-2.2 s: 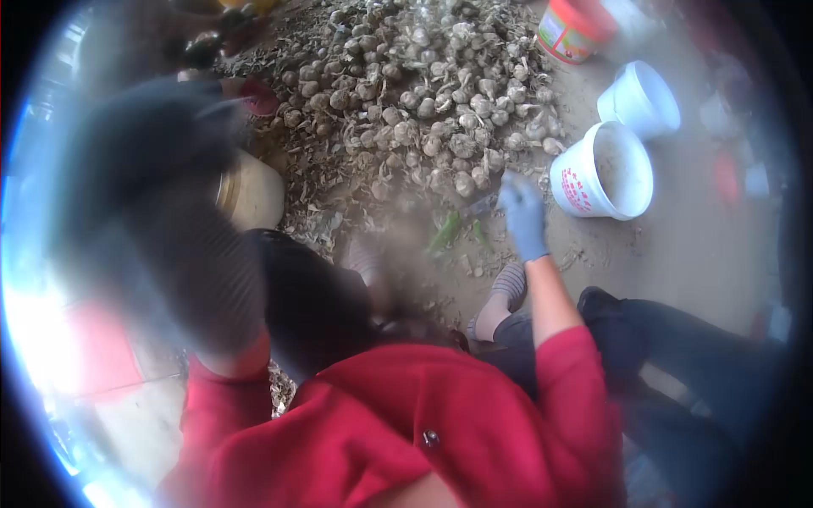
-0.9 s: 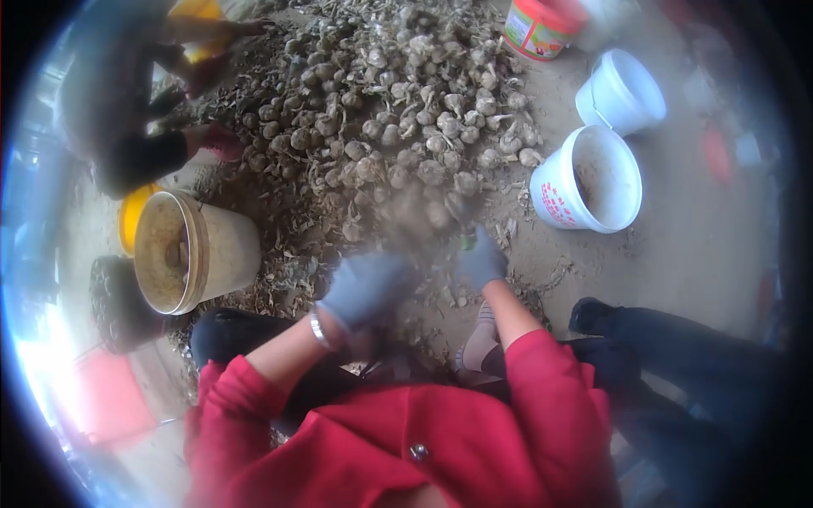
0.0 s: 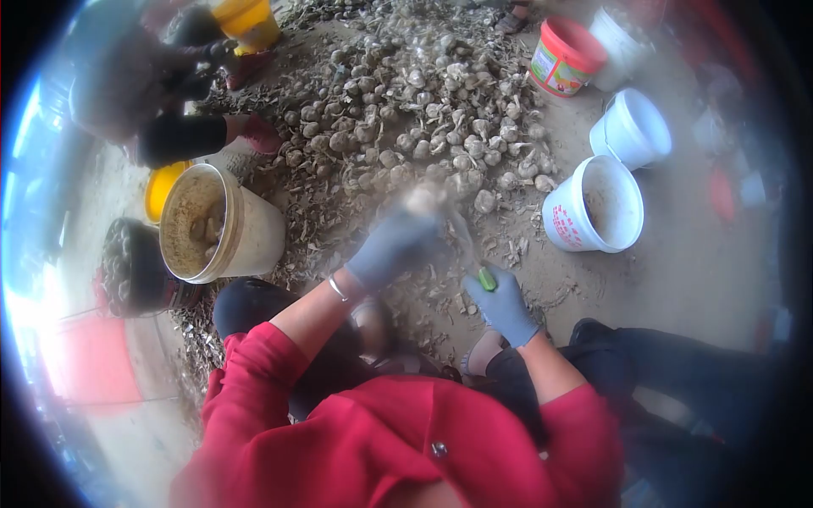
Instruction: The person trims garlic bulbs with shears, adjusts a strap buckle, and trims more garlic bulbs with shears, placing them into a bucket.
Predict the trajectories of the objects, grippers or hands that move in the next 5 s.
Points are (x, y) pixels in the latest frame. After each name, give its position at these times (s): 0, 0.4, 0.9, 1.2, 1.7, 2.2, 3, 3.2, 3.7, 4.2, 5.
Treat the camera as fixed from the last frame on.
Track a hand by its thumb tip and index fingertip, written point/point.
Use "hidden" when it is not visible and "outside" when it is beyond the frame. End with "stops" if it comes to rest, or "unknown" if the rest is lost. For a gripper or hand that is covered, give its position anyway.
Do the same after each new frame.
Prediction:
green-handled shears: (475, 258) (487, 252) (501, 231) (550, 223) (509, 234) (490, 266) (482, 280) (482, 278) (485, 267) (511, 242) (489, 278)
garlic bulb: (423, 199) (413, 221) (468, 254) (440, 229) (466, 241) (444, 236) (443, 252) (439, 252) (435, 248) (407, 246) hidden
left hand: (432, 227)/(437, 211) (418, 247)/(431, 201) (469, 278)/(479, 227) (449, 255)/(455, 209) (456, 271)/(463, 201) (463, 285)/(466, 206) (434, 299)/(453, 243) (435, 296)/(456, 246) (433, 300)/(464, 234) (416, 224)/(438, 220) (281, 182)/(276, 163)
right hand: (467, 279)/(467, 270) (481, 278)/(483, 254) (477, 257)/(493, 224) (520, 241)/(522, 235) (469, 257)/(482, 227) (500, 284)/(503, 233) (493, 296)/(489, 253) (491, 293)/(489, 254) (481, 279)/(488, 239) (497, 268)/(500, 244) (470, 258)/(474, 267)

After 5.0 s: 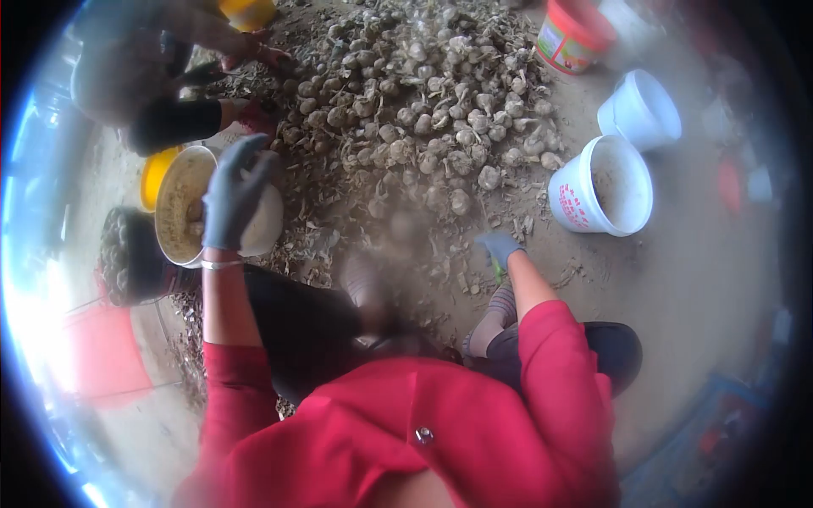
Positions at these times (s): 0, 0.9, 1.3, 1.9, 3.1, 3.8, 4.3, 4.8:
black strap with buckle: hidden hidden (585, 446) (585, 446) (537, 368) (553, 375) (494, 334) (491, 329)
left hand: (271, 161)/(266, 140) (366, 159)/(372, 146) (480, 133)/(507, 130) (300, 122)/(316, 113) (283, 285)/(292, 281) (487, 346)/(486, 356) (468, 339)/(465, 347) (467, 322)/(477, 327)
right hand: (474, 237)/(478, 246) (503, 232)/(515, 221) (654, 352)/(652, 356) (590, 413)/(589, 413) (535, 364)/(526, 356) (555, 363)/(525, 353) (505, 361)/(497, 339) (515, 356)/(499, 333)

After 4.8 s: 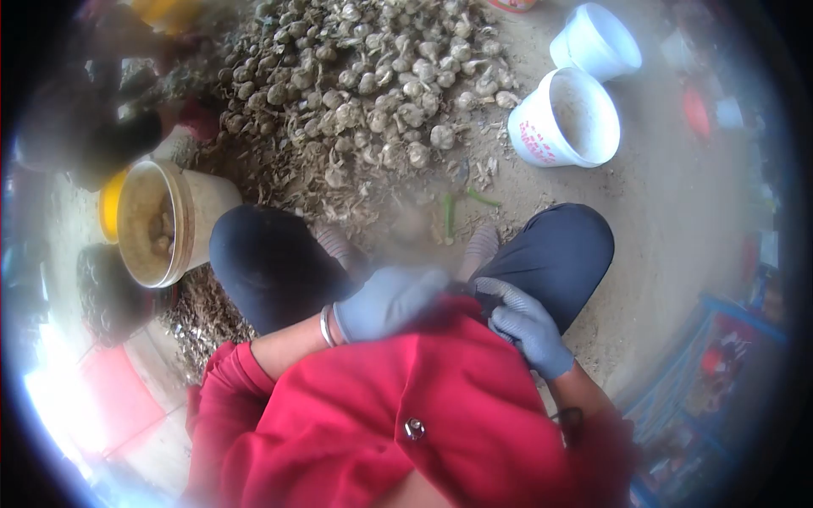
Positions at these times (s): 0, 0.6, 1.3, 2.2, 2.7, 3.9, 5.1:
black strap with buckle: (470, 290) hidden hidden (448, 303) (455, 315) (414, 304) (425, 301)
left hand: (444, 284)/(456, 286) (182, 238)/(196, 221) (178, 242)/(180, 212) (482, 300)/(483, 281) (477, 316)/(484, 294) (395, 289)/(397, 298) (410, 267)/(420, 280)
right hand: (501, 308)/(480, 285) (534, 329)/(525, 307) (563, 299)/(556, 282) (468, 315)/(464, 304) (474, 292)/(472, 292) (451, 298)/(438, 293) (457, 306)/(447, 288)

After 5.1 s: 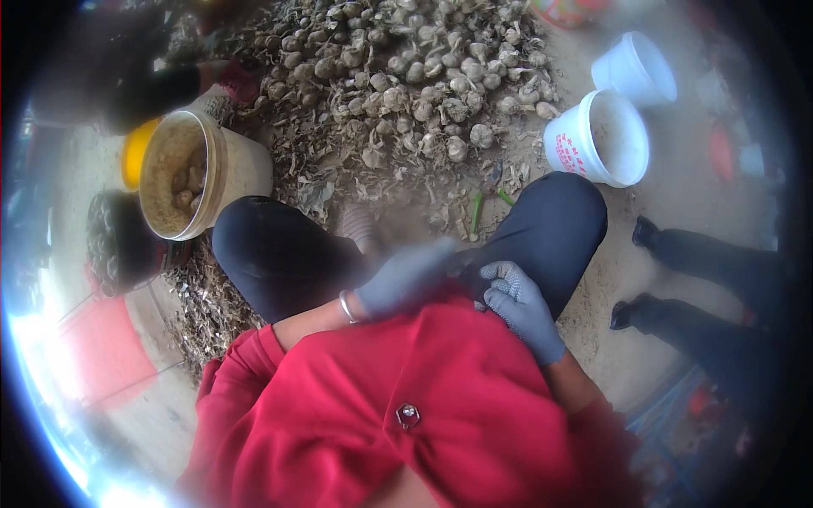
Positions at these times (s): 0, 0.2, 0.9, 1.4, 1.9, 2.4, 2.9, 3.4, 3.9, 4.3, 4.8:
black strap with buckle: (473, 279) (478, 275) (482, 286) (476, 292) stops
left hand: (452, 249)/(459, 263) (441, 251)/(440, 269) (452, 267)/(441, 280) (448, 288)/(436, 289) (463, 290)/(454, 286) (464, 306)/(468, 302) (470, 294)/(468, 299) (455, 288)/(470, 279) (465, 306)/(468, 281) (469, 309)/(471, 285) (470, 293)/(465, 295)
right hand: (491, 294)/(483, 275) (499, 288)/(489, 272) (499, 292)/(486, 278) (498, 296)/(486, 282) (494, 296)/(487, 272) (490, 303)/(486, 275) (481, 308)/(477, 276) (490, 298)/(487, 275) (495, 299)/(494, 278) (492, 305)/(491, 285) (484, 309)/(484, 280)

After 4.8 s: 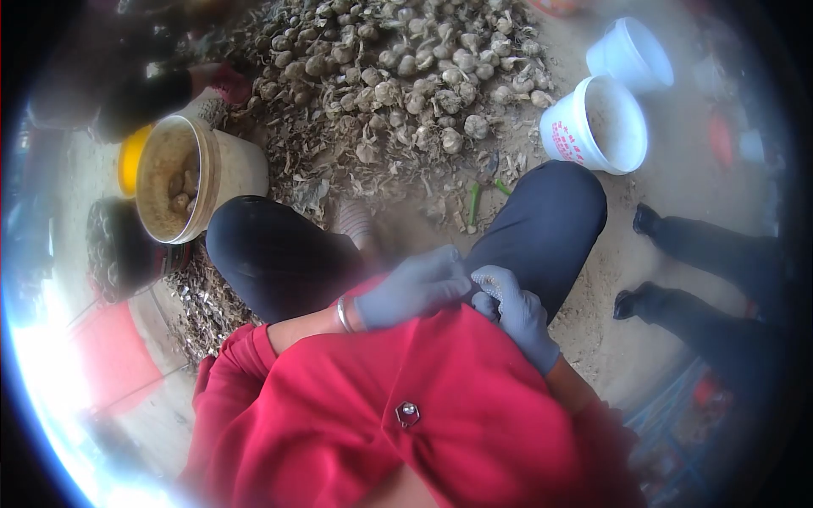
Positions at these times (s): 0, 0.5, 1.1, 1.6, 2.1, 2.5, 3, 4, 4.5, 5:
black strap with buckle: (473, 287) (475, 288) (472, 286) (481, 289) (489, 297) (482, 294) (482, 285) (578, 296) (587, 308) (570, 283)
left hand: (465, 286)/(460, 288) (470, 277)/(472, 277) (469, 280)/(477, 277) (477, 279)/(480, 284) (490, 287)/(483, 293) (483, 281)/(478, 284) (467, 274)/(470, 273) (178, 179)/(176, 166) (216, 164)/(218, 148) (482, 215)/(490, 183)
right hand: (480, 303)/(479, 272) (472, 307)/(482, 273) (490, 286)/(478, 274) (494, 300)/(485, 274) (494, 306)/(490, 316) (488, 296)/(494, 294) (465, 289)/(470, 282) (571, 304)/(565, 283) (581, 308)/(582, 287) (559, 297)/(559, 264)

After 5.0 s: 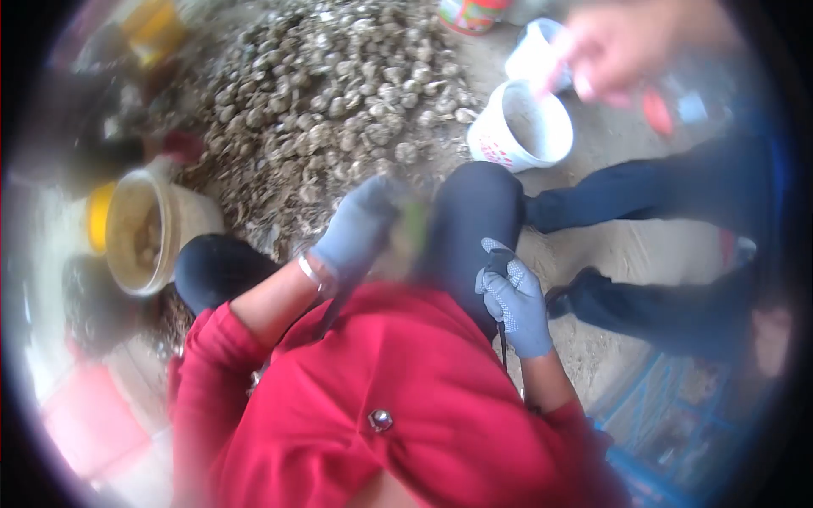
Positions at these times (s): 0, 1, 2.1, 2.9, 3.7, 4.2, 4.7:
black strap with buckle: (498, 263) (423, 267) hidden (379, 284) (385, 295) (265, 450) (201, 410)
left hand: (403, 220)/(406, 192) (411, 287)/(431, 245) (260, 241)/(264, 244) (296, 343)/(297, 335) (296, 432)/(308, 446) (256, 428)/(272, 456) (185, 403)/(199, 416)
right hand: (491, 278)/(485, 249) (433, 290)/(410, 293) (422, 241)/(417, 243) (431, 256)/(412, 255) (384, 302)/(384, 301) (418, 277)/(420, 272) (383, 272)/(388, 273)

